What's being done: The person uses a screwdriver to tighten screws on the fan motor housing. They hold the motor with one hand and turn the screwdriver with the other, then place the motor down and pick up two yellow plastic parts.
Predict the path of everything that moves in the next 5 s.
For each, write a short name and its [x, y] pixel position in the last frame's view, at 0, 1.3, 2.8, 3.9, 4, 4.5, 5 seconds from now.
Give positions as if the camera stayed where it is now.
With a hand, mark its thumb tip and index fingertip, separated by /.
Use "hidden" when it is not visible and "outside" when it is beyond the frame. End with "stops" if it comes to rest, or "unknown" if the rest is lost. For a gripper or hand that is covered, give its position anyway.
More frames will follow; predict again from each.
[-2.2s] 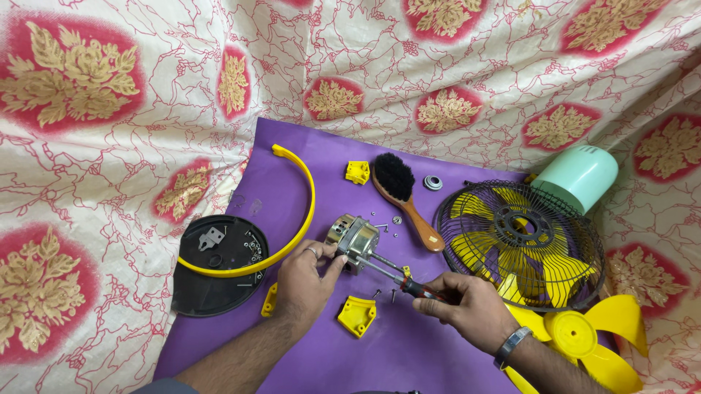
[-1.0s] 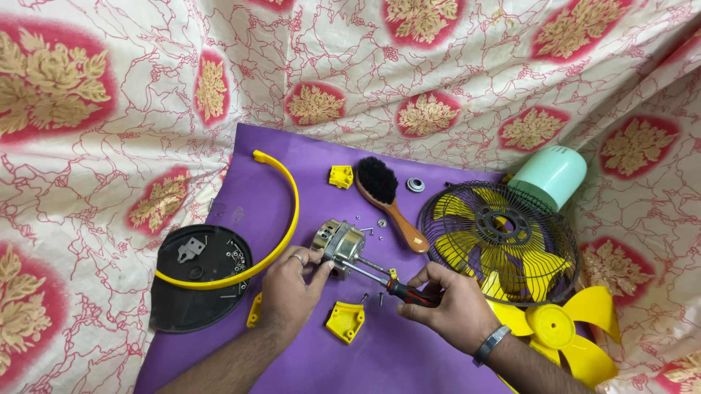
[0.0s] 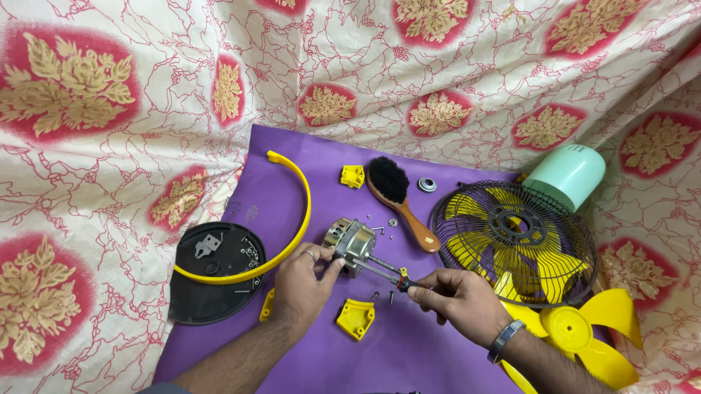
right hand: [412, 297]/[416, 297] [410, 304]/[427, 287] [414, 301]/[422, 294] [410, 309]/[421, 287] [411, 310]/[427, 296] [413, 311]/[427, 292] [420, 298]/[420, 292]

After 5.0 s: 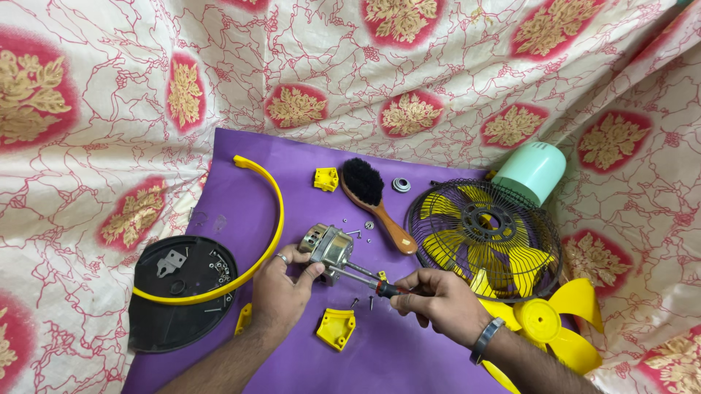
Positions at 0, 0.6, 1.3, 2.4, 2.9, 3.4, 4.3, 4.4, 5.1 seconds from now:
right hand: [396, 303]/[396, 296] [396, 306]/[397, 297] [397, 282]/[406, 297] [394, 313]/[404, 294] [386, 306]/[402, 289] [388, 327]/[398, 310] [396, 310]/[407, 294] [395, 308]/[403, 292] [391, 306]/[399, 298]

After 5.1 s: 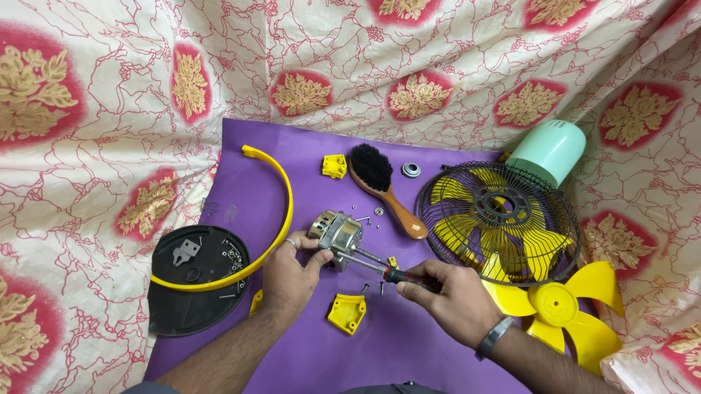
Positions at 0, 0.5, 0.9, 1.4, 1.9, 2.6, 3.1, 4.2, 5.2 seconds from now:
left hand: [329, 253]/[315, 246] [328, 253]/[314, 246] [327, 252]/[314, 245] [330, 251]/[316, 244] [327, 253]/[314, 245] [332, 255]/[315, 247] [344, 263]/[316, 247] stops
right hand: [402, 290]/[410, 282] [404, 294]/[410, 272] [395, 305]/[409, 291] [400, 286]/[403, 294] [389, 296]/[401, 288] [396, 304]/[413, 289] [392, 297]/[405, 279] [394, 294]/[409, 283] [394, 281]/[400, 288]

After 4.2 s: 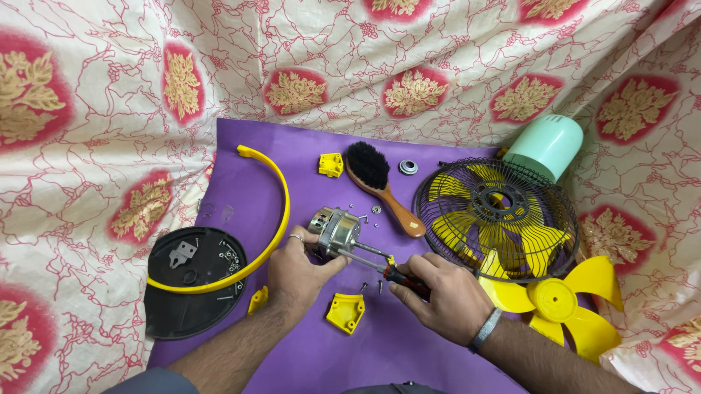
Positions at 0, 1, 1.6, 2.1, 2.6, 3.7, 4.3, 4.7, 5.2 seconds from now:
metal fan motor: [335, 232] [337, 231] [347, 237] [347, 240] [344, 240] [336, 243] stops
red and black screwdriver: [389, 273] [389, 276] [438, 273] [406, 249] stops
long silver bolt: [361, 216] [361, 216] [361, 216] [361, 216] [361, 216] [361, 216] [350, 211] [343, 207] [345, 213]
left hand: [347, 259]/[318, 245] [349, 259]/[319, 244] [357, 270]/[325, 243] [338, 227]/[310, 212] [337, 240]/[322, 214] [279, 263]/[269, 242] [284, 251]/[282, 237] [291, 251]/[289, 237] [299, 256]/[298, 243]
right hand: [395, 291]/[409, 280] [394, 278]/[400, 284] [445, 292]/[450, 275] [392, 262]/[397, 248] [386, 253]/[387, 250] [364, 212]/[362, 202] [340, 190]/[343, 188] [349, 205]/[343, 196] [376, 219]/[353, 207]

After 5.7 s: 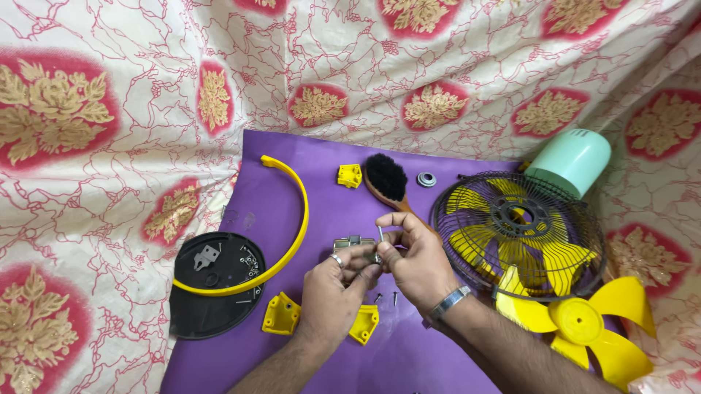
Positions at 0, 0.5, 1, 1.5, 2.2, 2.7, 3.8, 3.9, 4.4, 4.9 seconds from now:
metal fan motor: [353, 246] [353, 246] [353, 246] [353, 246] [353, 246] [353, 246] [353, 246] [353, 246] [371, 254] [370, 252]
long silver bolt: [381, 234] [414, 255] [416, 281] [379, 273] hidden hidden hidden hidden hidden hidden
left hand: [375, 268]/[376, 249] [408, 294]/[412, 288] [371, 302]/[369, 302] [361, 284]/[356, 283] [363, 275]/[360, 275] [361, 276]/[360, 276] [364, 277]/[363, 276] [365, 276]/[363, 276] [374, 277]/[363, 274] [368, 274]/[361, 272]
right hand: [380, 247]/[379, 227] [413, 276]/[417, 253] [425, 300]/[425, 289] [394, 285]/[390, 277] [385, 270]/[396, 263] [384, 270]/[401, 264] [385, 271]/[396, 263] stops

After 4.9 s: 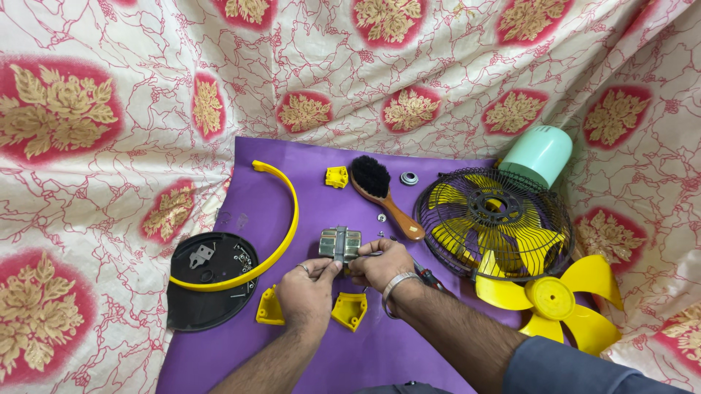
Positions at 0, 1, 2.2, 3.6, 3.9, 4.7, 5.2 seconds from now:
red and black screwdriver: [424, 275] [424, 275] [433, 247] [394, 283] [395, 278] stops
left hand: [337, 264]/[331, 264] [335, 261]/[321, 255] [336, 265]/[323, 257] [329, 262]/[318, 255] stops
right hand: [352, 266]/[361, 254] [353, 256]/[357, 251] [432, 262]/[429, 253] [406, 305]/[410, 278] [413, 299]/[411, 275] [411, 288]/[413, 290] [411, 293]/[417, 287]

